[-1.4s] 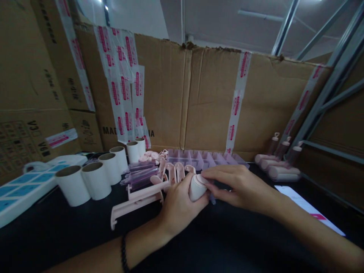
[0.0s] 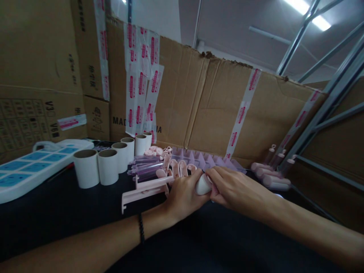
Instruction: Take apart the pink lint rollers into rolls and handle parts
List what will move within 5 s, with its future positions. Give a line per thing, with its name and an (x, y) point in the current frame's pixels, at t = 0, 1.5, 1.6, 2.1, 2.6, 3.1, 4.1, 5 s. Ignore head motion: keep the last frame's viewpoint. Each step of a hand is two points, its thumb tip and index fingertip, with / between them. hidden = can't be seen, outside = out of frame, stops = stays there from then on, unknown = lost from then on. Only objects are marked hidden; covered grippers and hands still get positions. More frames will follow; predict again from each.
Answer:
white lint roll: (202, 186) (206, 188) (206, 188) (205, 187) (204, 186) (201, 185) (195, 174) (203, 174)
left hand: (208, 191)/(207, 179) (214, 194)/(209, 178) (213, 193)/(209, 177) (210, 192)/(207, 177) (209, 190)/(208, 177) (210, 190)/(206, 179) (202, 174)/(198, 159) (208, 174)/(210, 158)
right hand: (214, 188)/(210, 185) (213, 188)/(207, 181) (213, 188)/(208, 180) (218, 189)/(219, 190) (222, 189)/(218, 193) (211, 185)/(206, 181) (205, 172)/(204, 167) (214, 168)/(216, 173)

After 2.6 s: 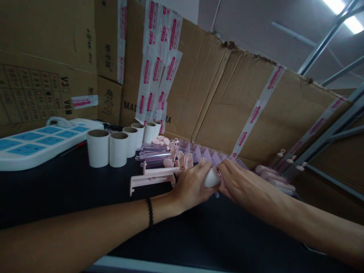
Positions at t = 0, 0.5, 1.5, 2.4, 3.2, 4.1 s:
white lint roll: (211, 179) (209, 177) (204, 166) (213, 166) (207, 159) (212, 166)
pink roller frame: hidden (217, 173) (219, 168) (224, 178) (222, 179) (229, 189)
translucent purple handle with pink loop: hidden hidden hidden (237, 193) (240, 203) (245, 194)
left hand: (216, 183)/(216, 170) (217, 183)/(214, 172) (212, 166)/(208, 152) (218, 168)/(221, 151) (213, 159)/(212, 147) (219, 164)/(213, 151)
right hand: (231, 183)/(225, 187) (221, 179)/(215, 174) (216, 165)/(214, 160) (226, 161)/(225, 167) (223, 161)/(222, 169) (221, 169)/(225, 176)

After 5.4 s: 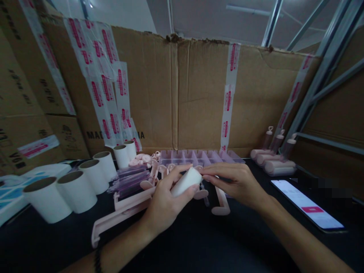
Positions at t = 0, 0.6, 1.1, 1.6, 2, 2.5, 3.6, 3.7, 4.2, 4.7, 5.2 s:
white lint roll: (185, 185) (196, 195) (189, 186) (190, 191) (189, 189) (189, 191) (175, 202) (174, 201) (170, 198) (155, 175) (162, 165)
pink round end cap: hidden (211, 186) (205, 178) (208, 185) (207, 181) (204, 173) (152, 154) (151, 155) hidden hidden hidden
left hand: (196, 185)/(194, 169) (207, 200)/(206, 178) (203, 193)/(201, 171) (201, 201)/(202, 174) (201, 196)/(202, 172) (199, 199)/(199, 171) (189, 224)/(177, 179) (187, 222)/(175, 179) (181, 213)/(171, 179) (156, 171)/(156, 161) (153, 154)/(162, 157)
right hand: (206, 180)/(197, 176) (210, 181)/(200, 178) (210, 185)/(200, 173) (212, 197)/(197, 185) (213, 191)/(196, 179) (209, 173)/(198, 163) (152, 149)/(155, 148) (150, 150)/(153, 148) (148, 147)/(151, 147) (176, 178)/(173, 172) (176, 185)/(172, 172)

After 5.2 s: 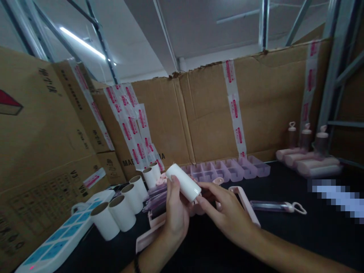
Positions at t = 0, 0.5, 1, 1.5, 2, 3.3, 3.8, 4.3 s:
white lint roll: (183, 183) (190, 179) (189, 180) (178, 188) (182, 204) (76, 272) (98, 243) (94, 235)
pink round end cap: (197, 196) (205, 189) (206, 187) (207, 186) (170, 176) hidden hidden hidden
left hand: (175, 175)/(182, 175) (182, 176)/(181, 170) (182, 174)/(179, 170) (178, 181)/(176, 175) (195, 209)/(187, 188) (90, 254)/(74, 258) (101, 239)/(89, 240) (147, 244)/(141, 232)
right hand: (198, 201)/(193, 188) (204, 194)/(200, 183) (205, 190)/(200, 178) (204, 182)/(206, 181) (167, 166)/(170, 164) unknown

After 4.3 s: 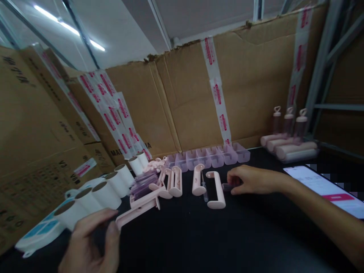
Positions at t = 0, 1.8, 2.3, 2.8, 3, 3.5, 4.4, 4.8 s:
pink roller frame: (218, 190) (202, 202) (193, 201) (187, 190) (186, 182) (194, 191) (206, 204) (210, 212)
clear-handled screwdriver: (205, 190) (205, 190) (205, 190) (213, 185) (212, 168) (212, 140) (204, 171) (206, 174)
left hand: (113, 224)/(109, 215) (174, 213)/(179, 215) (175, 201)/(180, 209) (169, 194)/(175, 172) (153, 186)/(167, 167) (178, 196)/(182, 196) (191, 205)/(192, 210) (196, 210)/(198, 211)

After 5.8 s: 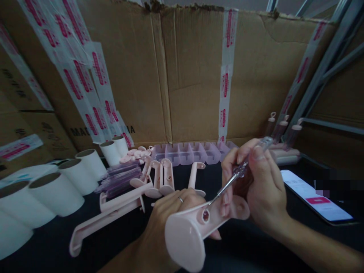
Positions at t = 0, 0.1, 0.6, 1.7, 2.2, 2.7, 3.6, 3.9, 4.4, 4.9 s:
pink roller frame: (206, 218) (207, 218) (209, 218) hidden hidden (220, 215) (191, 188) (207, 152) (208, 178) (190, 184)
translucent purple handle with pink loop: hidden hidden hidden hidden hidden hidden (173, 202) (164, 190) (164, 184) (172, 190)
clear-handled screwdriver: (239, 171) hidden hidden (245, 174) (246, 171) (249, 172) hidden (244, 147) (226, 177) hidden
right hand: (253, 148)/(244, 161) (247, 148)/(240, 160) (245, 147)/(235, 160) (255, 148)/(247, 163) (258, 149)/(246, 163) (247, 168)/(236, 181) (205, 213)/(201, 192) (219, 168)/(224, 171) (216, 190)/(223, 189) (194, 183)/(198, 192)

